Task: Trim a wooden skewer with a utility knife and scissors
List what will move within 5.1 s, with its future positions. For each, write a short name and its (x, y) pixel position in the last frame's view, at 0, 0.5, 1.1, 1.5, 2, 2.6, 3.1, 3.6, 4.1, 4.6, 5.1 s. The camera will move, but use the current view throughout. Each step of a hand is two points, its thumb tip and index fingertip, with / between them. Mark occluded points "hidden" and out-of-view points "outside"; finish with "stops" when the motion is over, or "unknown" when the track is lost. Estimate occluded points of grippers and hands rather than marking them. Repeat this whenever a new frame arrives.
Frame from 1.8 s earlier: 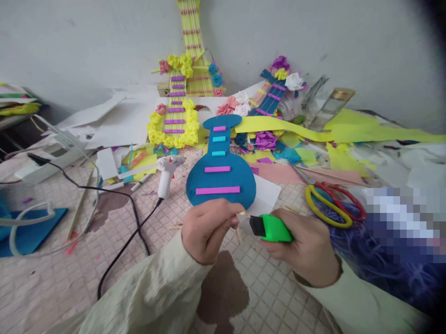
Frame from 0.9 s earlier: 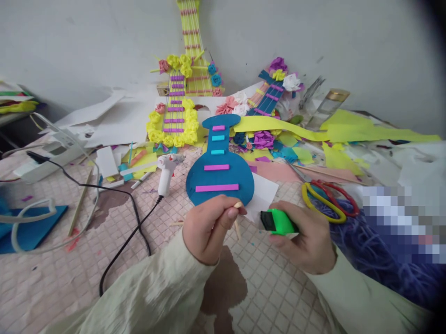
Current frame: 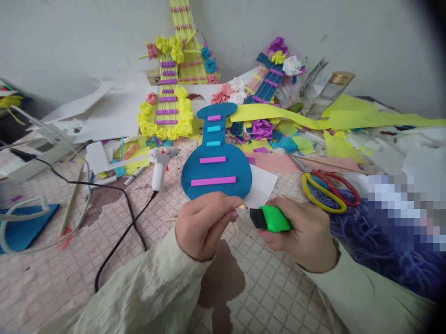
green and black utility knife: (270, 219) (273, 224) (280, 216) (275, 221) (274, 225) (290, 209) (275, 220) (275, 219) (275, 221) (274, 225) (283, 189)
short wooden skewer piece: (240, 208) (240, 216) (238, 211) (241, 211) (244, 215) (240, 210) (242, 208) (241, 207) (242, 209) (246, 215) (271, 304)
left hand: (234, 210)/(247, 210) (238, 220)/(251, 224) (235, 214)/(249, 221) (237, 213)/(250, 223) (244, 219)/(255, 232) (237, 213)/(258, 224) (242, 215)/(252, 215) (238, 211)/(251, 214) (238, 212)/(252, 221) (240, 218)/(254, 225) (262, 275)/(265, 303)
right hand: (256, 235)/(267, 218) (257, 241)/(270, 222) (265, 230)/(272, 217) (261, 237)/(270, 219) (262, 241)/(268, 224) (279, 218)/(284, 212) (259, 232)/(274, 220) (258, 233)/(273, 218) (258, 235)/(272, 219) (256, 239)/(269, 222) (270, 195)/(289, 207)

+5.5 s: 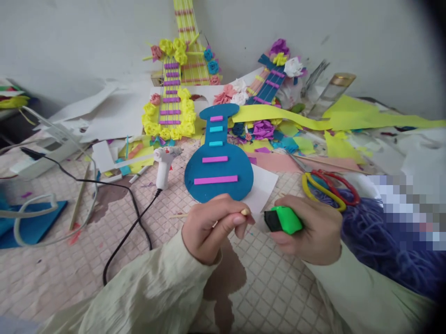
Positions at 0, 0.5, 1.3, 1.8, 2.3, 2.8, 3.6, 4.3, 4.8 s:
green and black utility knife: (283, 220) (277, 220) (276, 221) (276, 201) (279, 222) (276, 222) (273, 224) (279, 209) (271, 222)
short wooden skewer piece: (244, 212) (245, 211) (245, 211) (255, 256) (240, 214) (240, 213) (239, 217) (239, 211) (240, 212)
left hand: (244, 216)/(255, 228) (248, 216)/(257, 215) (242, 215)/(255, 212) (257, 248)/(265, 247) (245, 219)/(250, 215) (244, 218)/(253, 212) (239, 216)/(254, 214) (246, 216)/(248, 216) (239, 214)/(249, 214)
right hand: (267, 233)/(277, 219) (261, 232)/(274, 219) (260, 230)/(275, 220) (264, 207)/(284, 215) (266, 232)/(277, 223) (260, 231)/(276, 223) (254, 237)/(272, 226) (264, 217)/(273, 217) (257, 232)/(270, 223)

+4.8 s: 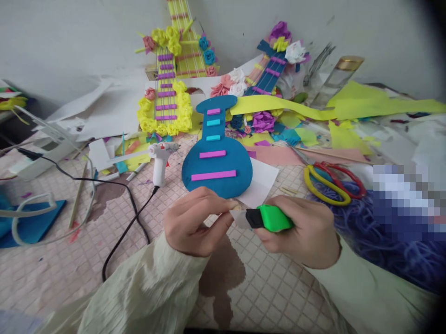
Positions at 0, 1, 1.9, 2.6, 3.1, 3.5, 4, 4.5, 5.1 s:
green and black utility knife: (269, 218) (265, 218) (266, 216) (292, 200) (288, 208) (279, 199) (276, 210) stops
short wooden skewer piece: (235, 208) (231, 207) (230, 204) (244, 213) (245, 211) (235, 196) (235, 197) (239, 200) (240, 200)
left hand: (234, 210)/(243, 210) (231, 208)/(236, 211) (231, 207)/(236, 210) (244, 216)/(245, 218) (251, 216)/(254, 212) (242, 203)/(243, 200) (240, 203)/(240, 199) (242, 207)/(244, 204) (240, 207)/(243, 202)
right hand: (253, 228)/(268, 218) (250, 228)/(266, 220) (248, 230)/(268, 220) (257, 214)/(257, 214) (256, 212)/(254, 212) (270, 209)/(268, 197) (265, 219)/(274, 212) (263, 221)/(273, 214) (262, 223)/(274, 216)

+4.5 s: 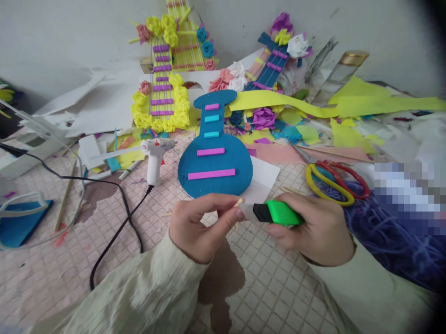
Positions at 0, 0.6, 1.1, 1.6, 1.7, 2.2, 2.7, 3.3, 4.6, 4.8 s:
green and black utility knife: (277, 212) (276, 213) (299, 194) (286, 200) (283, 199) (304, 168) (274, 194) (271, 199) (275, 206) (276, 206)
short wooden skewer piece: (239, 201) (241, 201) (241, 203) (248, 204) (248, 196) (238, 168) (231, 177) (235, 185) (241, 198) (242, 199)
left hand: (242, 209)/(245, 206) (240, 209)/(244, 204) (246, 211)/(249, 198) (257, 214)/(254, 199) (256, 204)/(252, 192) (252, 172)/(251, 171) (237, 178)/(245, 189) (234, 190)/(243, 201) (238, 205)/(253, 213) (239, 208)/(254, 215)
right hand: (265, 225)/(275, 216) (265, 227)/(276, 218) (273, 202)/(277, 203) (261, 198)/(254, 198) (257, 193)/(250, 191) (289, 160)/(281, 168) (262, 204)/(275, 204) (258, 207)/(273, 205) (263, 225)/(277, 211) (263, 223)/(278, 209)

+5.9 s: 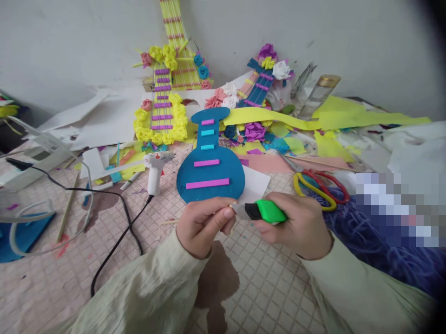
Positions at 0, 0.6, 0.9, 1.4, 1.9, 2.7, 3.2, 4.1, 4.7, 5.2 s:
green and black utility knife: (266, 211) (263, 216) (263, 217) (271, 207) (265, 216) (265, 218) (265, 221) (265, 216) (268, 210) (263, 221)
left hand: (232, 211)/(241, 229) (229, 216)/(240, 225) (232, 232)/(243, 247) (228, 214)/(240, 221) (231, 214)/(243, 215) (233, 218)/(248, 216) (228, 220)/(244, 214) (231, 220)/(239, 238) (226, 213)/(242, 219) (227, 214)/(234, 208)
right hand: (251, 221)/(268, 218) (248, 226)/(265, 219) (254, 213)/(273, 211) (254, 217)/(272, 216) (250, 228)/(267, 219) (251, 228)/(268, 220) (248, 232)/(267, 222) (248, 227)/(268, 220) (254, 216)/(266, 217) (250, 228)/(264, 225)

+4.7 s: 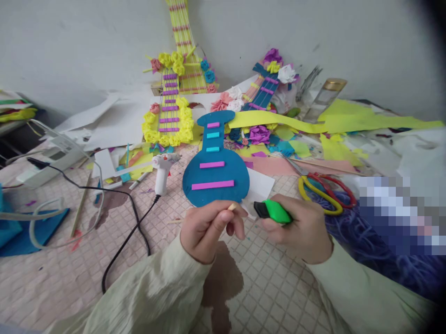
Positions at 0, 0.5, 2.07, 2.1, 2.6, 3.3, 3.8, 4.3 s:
green and black utility knife: (273, 212) (268, 222) (269, 226) (269, 226) (271, 236) (281, 198) (274, 220) (270, 220)
short wooden skewer piece: (231, 208) (233, 206) (240, 215) (240, 215) (242, 232) (244, 232) (235, 205) (239, 208)
left hand: (233, 213)/(248, 219) (234, 214)/(240, 209) (236, 219)/(248, 223) (236, 220)/(248, 224) (242, 238)/(253, 245) (248, 244)/(257, 268) (235, 209)/(250, 220) (237, 215)/(251, 217)
right hand: (259, 217)/(271, 218) (255, 229)/(269, 227) (253, 234)/(269, 231) (253, 234)/(269, 232) (258, 239)/(272, 235) (271, 202)/(285, 209) (259, 228)/(271, 221) (255, 226)/(272, 222)

